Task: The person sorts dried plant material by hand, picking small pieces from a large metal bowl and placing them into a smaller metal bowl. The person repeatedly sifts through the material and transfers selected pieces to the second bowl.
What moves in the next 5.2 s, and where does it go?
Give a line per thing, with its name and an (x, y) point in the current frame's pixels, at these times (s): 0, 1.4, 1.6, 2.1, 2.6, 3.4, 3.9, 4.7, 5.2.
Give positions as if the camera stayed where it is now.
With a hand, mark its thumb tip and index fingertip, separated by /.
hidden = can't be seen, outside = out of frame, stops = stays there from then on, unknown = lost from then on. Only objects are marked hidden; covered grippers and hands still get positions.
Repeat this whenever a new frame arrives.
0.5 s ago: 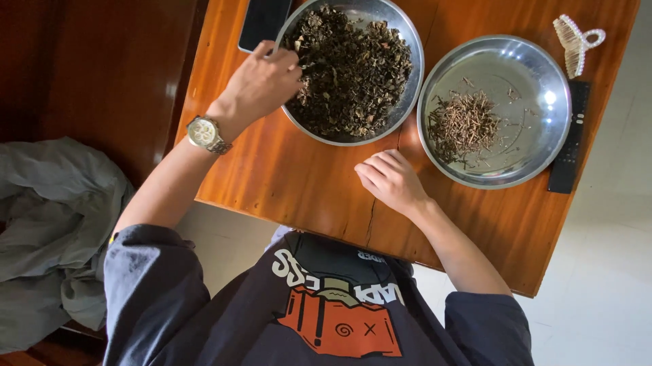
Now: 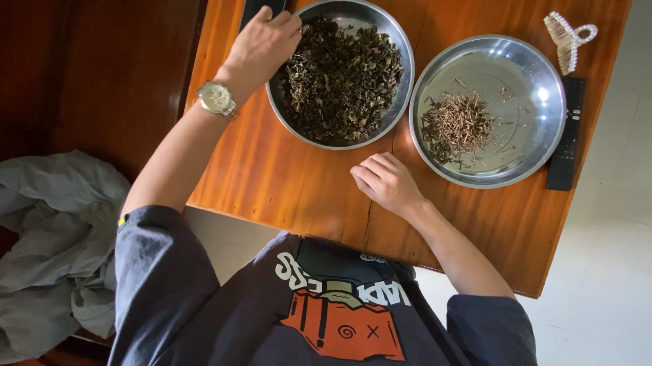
left hand: (277, 41)/(292, 35) (366, 42)/(366, 33) (367, 46)/(364, 37) (363, 47)/(361, 41) (346, 29)/(348, 31) (347, 93)/(344, 83) (347, 98)/(341, 93) (350, 99)/(353, 98) (369, 112)/(379, 107)
right hand: (356, 170)/(355, 174) (358, 179)/(362, 180) (359, 179)/(361, 180) (360, 182)/(365, 183) (356, 176)/(359, 179) (358, 170)/(355, 171) (360, 169)/(360, 173) (362, 168)/(363, 174) (378, 158)/(373, 157)

